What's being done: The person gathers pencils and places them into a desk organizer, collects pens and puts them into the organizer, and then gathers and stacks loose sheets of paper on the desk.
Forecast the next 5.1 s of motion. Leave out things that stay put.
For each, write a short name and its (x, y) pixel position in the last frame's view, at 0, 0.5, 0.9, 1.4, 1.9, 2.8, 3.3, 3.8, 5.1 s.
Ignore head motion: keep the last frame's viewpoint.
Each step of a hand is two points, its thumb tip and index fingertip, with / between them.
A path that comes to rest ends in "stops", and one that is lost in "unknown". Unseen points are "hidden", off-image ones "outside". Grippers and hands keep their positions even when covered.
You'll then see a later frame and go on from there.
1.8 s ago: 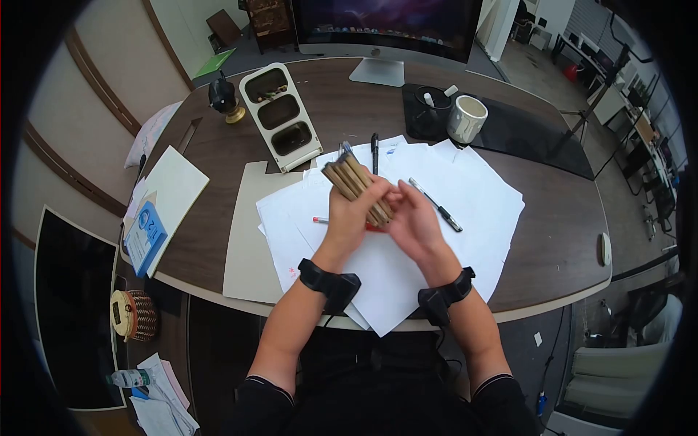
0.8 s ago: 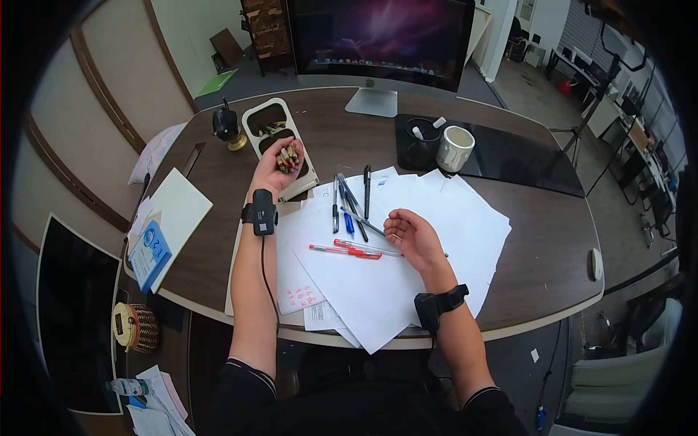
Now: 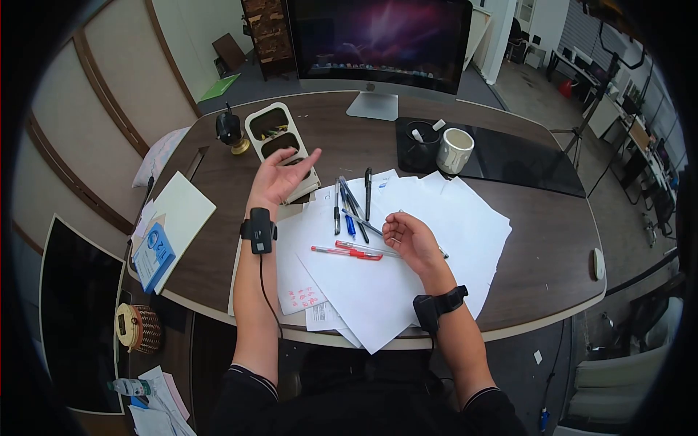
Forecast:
red gel pen: (347, 253) (347, 253) (350, 252) (368, 257) (371, 259) (324, 207) (351, 220) (357, 227) (312, 216)
clear red gel pen: (369, 250) (369, 250) (369, 250) (369, 250) (375, 260) (327, 209) (357, 219) (364, 226) (318, 208)
clear pen with black cap: (410, 232) (410, 232) (410, 232) (411, 214) (395, 223) (384, 236) (377, 238) (374, 232) hidden
slim black pen: (358, 217) (358, 217) (358, 217) (358, 217) (358, 217) (358, 217) hidden hidden (340, 212)
left hand: (290, 148)/(304, 146) (346, 222)/(344, 217) (347, 259)/(346, 248) (366, 257)/(365, 249) (365, 262)/(366, 254) (328, 207)/(334, 200) (358, 207)/(369, 208) (363, 214)/(377, 216) (332, 212)/(333, 217)
right hand: (400, 214)/(390, 220) (394, 219)/(389, 220) (419, 219)/(420, 215) (419, 222)/(423, 219) (401, 229)/(404, 227) (391, 244)/(394, 237) (374, 243)/(374, 243) (376, 232)/(374, 227) (348, 217)/(357, 211)

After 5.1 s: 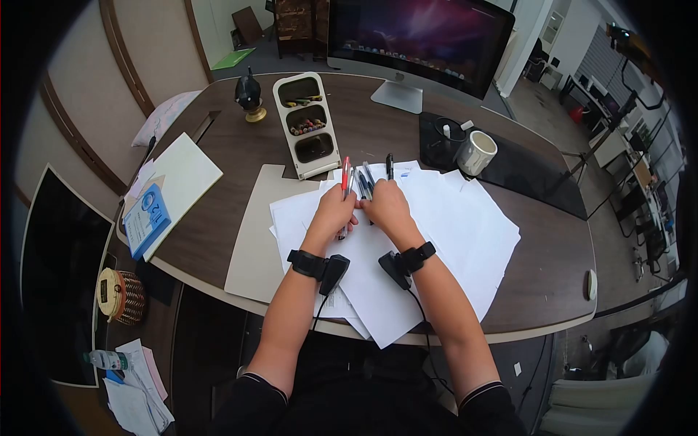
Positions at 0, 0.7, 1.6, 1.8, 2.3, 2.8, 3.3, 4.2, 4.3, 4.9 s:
red gel pen: (345, 192) (349, 197) (388, 220) (390, 223) (389, 224) (377, 215) stops
clear red gel pen: (349, 185) (356, 199) (393, 215) (396, 218) (395, 219) (382, 214) (384, 215) hidden hidden hidden
clear pen with black cap: hidden (362, 202) (398, 217) (399, 220) (399, 224) (388, 214) stops
gray-blue gel pen: hidden (359, 202) (401, 218) (404, 221) (404, 223) (390, 211) (390, 211) hidden hidden hidden
blue ballpoint pen: hidden (398, 210) (424, 213) (428, 212) (433, 211) (437, 208) (420, 219) (419, 217) (418, 218) (432, 215)
slim black pen: (363, 194) (393, 204) (409, 222) (410, 223) (415, 223) (398, 211) stops
clear pen with black grip: (359, 187) (390, 195) (426, 194) (431, 192) (436, 193) (440, 191) (413, 203) (402, 214) (402, 214) (394, 216)
clear blue-tipped pen: (371, 183) (394, 192) (428, 199) (433, 198) (436, 200) (441, 196) (418, 210) (412, 210) (411, 211) (423, 199)
left hand: (355, 193)/(354, 199) (364, 186)/(367, 188) (403, 217)/(413, 213) (406, 221)/(415, 221) (409, 226)/(416, 223) (395, 213)/(399, 213) (393, 211)/(402, 210) (396, 212)/(403, 215) (395, 211)/(403, 214) (388, 205)/(400, 213)
right hand: (369, 201)/(379, 196) (387, 210)/(397, 214) (414, 204)/(410, 208) (416, 205)/(414, 207) (419, 204)/(418, 205) (423, 199)/(422, 205) (404, 218)/(401, 212) (406, 214)/(405, 210) (404, 214)/(404, 212) (416, 206)/(411, 192)

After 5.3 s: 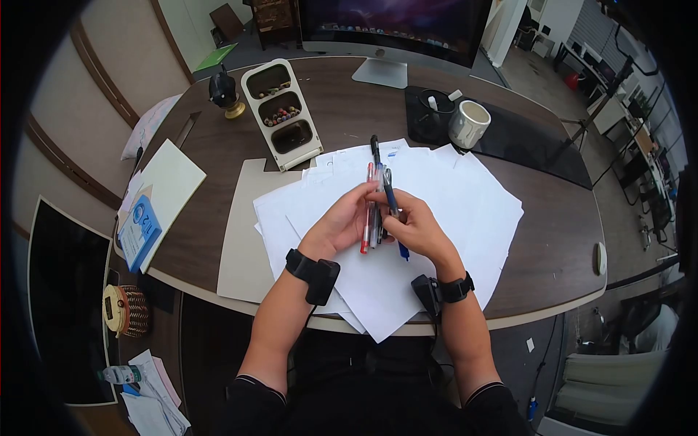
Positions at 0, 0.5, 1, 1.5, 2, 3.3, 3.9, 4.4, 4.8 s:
red gel pen: (368, 208) (368, 211) (365, 209) (336, 192) (339, 196) (367, 204) (364, 187) (384, 203) (391, 207)
blue ballpoint pen: (395, 213) (410, 201) (378, 209) (348, 189) (351, 193) (370, 211) (372, 187) (391, 197) (402, 206)
slim black pen: (385, 202) (389, 206) (384, 199) (350, 179) (352, 186) (385, 208) (382, 184) hidden hidden
thick black marker pen: (376, 157) (376, 157) (376, 157) (376, 157) (378, 162) (389, 216) (389, 186) (405, 203) (413, 210)
left hand: (371, 184)/(391, 194) (380, 191)/(396, 201) (384, 198)/(389, 199) (352, 179)/(355, 175) (356, 184)/(357, 181) (384, 195)/(396, 202) (394, 195)/(388, 179) (403, 219)/(400, 201) (410, 238)/(409, 218)
right hand: (389, 218)/(373, 200) (407, 182)/(401, 181) (400, 194)/(395, 180) (381, 213)/(379, 190) (389, 205)/(392, 190) (416, 175)/(409, 185) (381, 212)/(384, 176) (376, 220)/(379, 182) (377, 218)/(374, 208)

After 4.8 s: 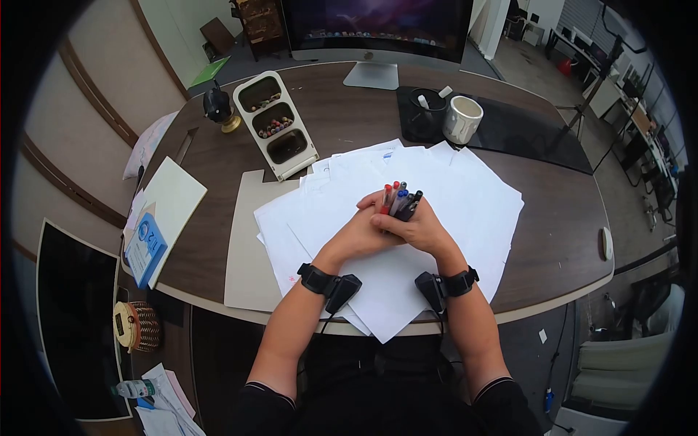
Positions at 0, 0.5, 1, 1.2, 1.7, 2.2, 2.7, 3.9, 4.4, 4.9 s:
red gel pen: (386, 208) (396, 208) (390, 196) (326, 173) (294, 169) (287, 165) (280, 166) stops
blue ballpoint pen: (398, 207) (407, 210) (401, 199) (339, 170) (306, 166) (300, 151) stops
thick black marker pen: (409, 209) (420, 211) (410, 200) (333, 170) (301, 168) (294, 159) stops
stack of blank white paper: (383, 263) (383, 263) (383, 263) (383, 263) (383, 263) (383, 263) (383, 263) (400, 228) (411, 248) (449, 224)
paper sheet with red writing: hidden hidden hidden hidden (316, 270) (316, 270) (316, 270) (316, 270) (309, 265) (366, 234)
left hand: (408, 238)/(406, 218) (406, 257)/(408, 234) (403, 248)/(400, 237) (361, 186)/(357, 185) (319, 161)/(319, 165) (295, 141)/(301, 144) (302, 168)/(310, 161) (315, 264)/(303, 244) (362, 249)/(346, 223) (333, 215)/(325, 190)
right hand: (373, 221)/(369, 210) (384, 219)/(387, 215) (393, 208)/(385, 175) (404, 178)/(394, 174) (402, 183)/(395, 186) (393, 193)/(392, 193) (395, 193)/(392, 194) (440, 213)/(447, 200) (457, 247)/(465, 262) (488, 224)/(485, 215)

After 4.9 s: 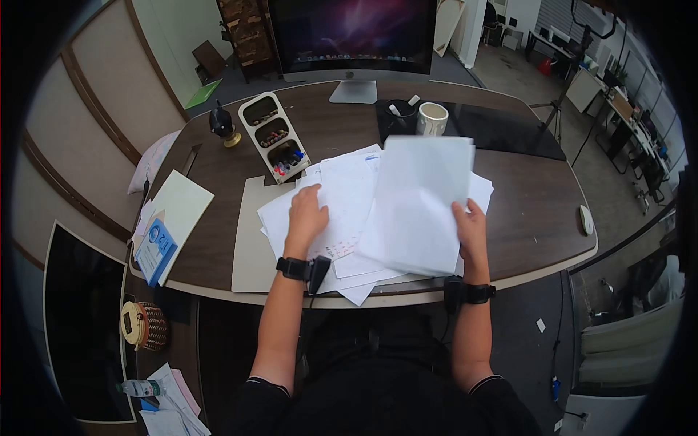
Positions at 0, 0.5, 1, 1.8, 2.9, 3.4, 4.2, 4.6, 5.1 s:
stack of blank white paper: (420, 205) (453, 192) (362, 222) (370, 210) (394, 196) (487, 194) (492, 173) (496, 171) (478, 176)
paper sheet with red writing: (348, 207) (346, 215) (359, 225) hidden hidden hidden hidden hidden hidden
paper sheet with pencil scribble: (477, 196) (477, 196) (477, 196) (477, 196) (477, 196) (477, 196) (433, 205) (416, 193) (419, 195)
left hand: (324, 207)/(317, 187) (310, 204)/(305, 194) (324, 218)/(329, 216) (330, 226)/(329, 212) (340, 206)/(333, 188) (409, 230)/(396, 205) (402, 199)/(398, 185) (373, 179)/(374, 167) (371, 188)/(371, 176)
right hand: (455, 203)/(454, 198) (464, 197)/(455, 196) (396, 214)/(401, 210) (402, 204)/(416, 198) (432, 205)/(429, 190) (488, 215)/(480, 211) (497, 208)/(490, 199) (499, 207)/(494, 198) (488, 209)/(483, 199)

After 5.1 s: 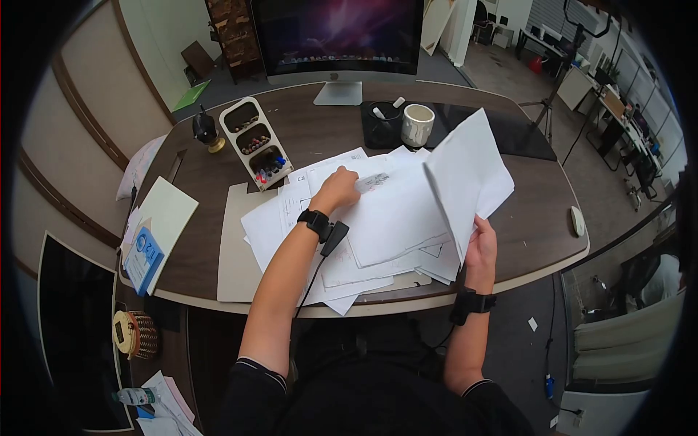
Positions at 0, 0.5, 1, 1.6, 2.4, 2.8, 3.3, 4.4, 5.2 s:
stack of blank white paper: (465, 181) (378, 206) (353, 229) (405, 123) (363, 219) (394, 162) (406, 163) (397, 223) (462, 148)
paper sheet with pencil scribble: (397, 210) (356, 267) hidden hidden hidden hidden hidden hidden hidden
paper sheet with faint marks: (351, 267) (351, 267) (351, 267) (351, 267) (363, 229) (393, 179) hidden hidden hidden
left hand: (354, 194)/(355, 182) (324, 253)/(326, 235) (319, 245)/(319, 224) (284, 192)/(298, 187) (322, 211)/(320, 212) (309, 222)/(296, 211) (301, 244)/(277, 222) unknown
right hand: (475, 214)/(470, 204) (418, 219)/(414, 204) (390, 226)/(397, 214) (440, 152)/(433, 142) (396, 218)/(403, 201) (430, 180)/(430, 164) (434, 186)/(431, 170) (435, 199)/(432, 186) (465, 179)/(458, 168)

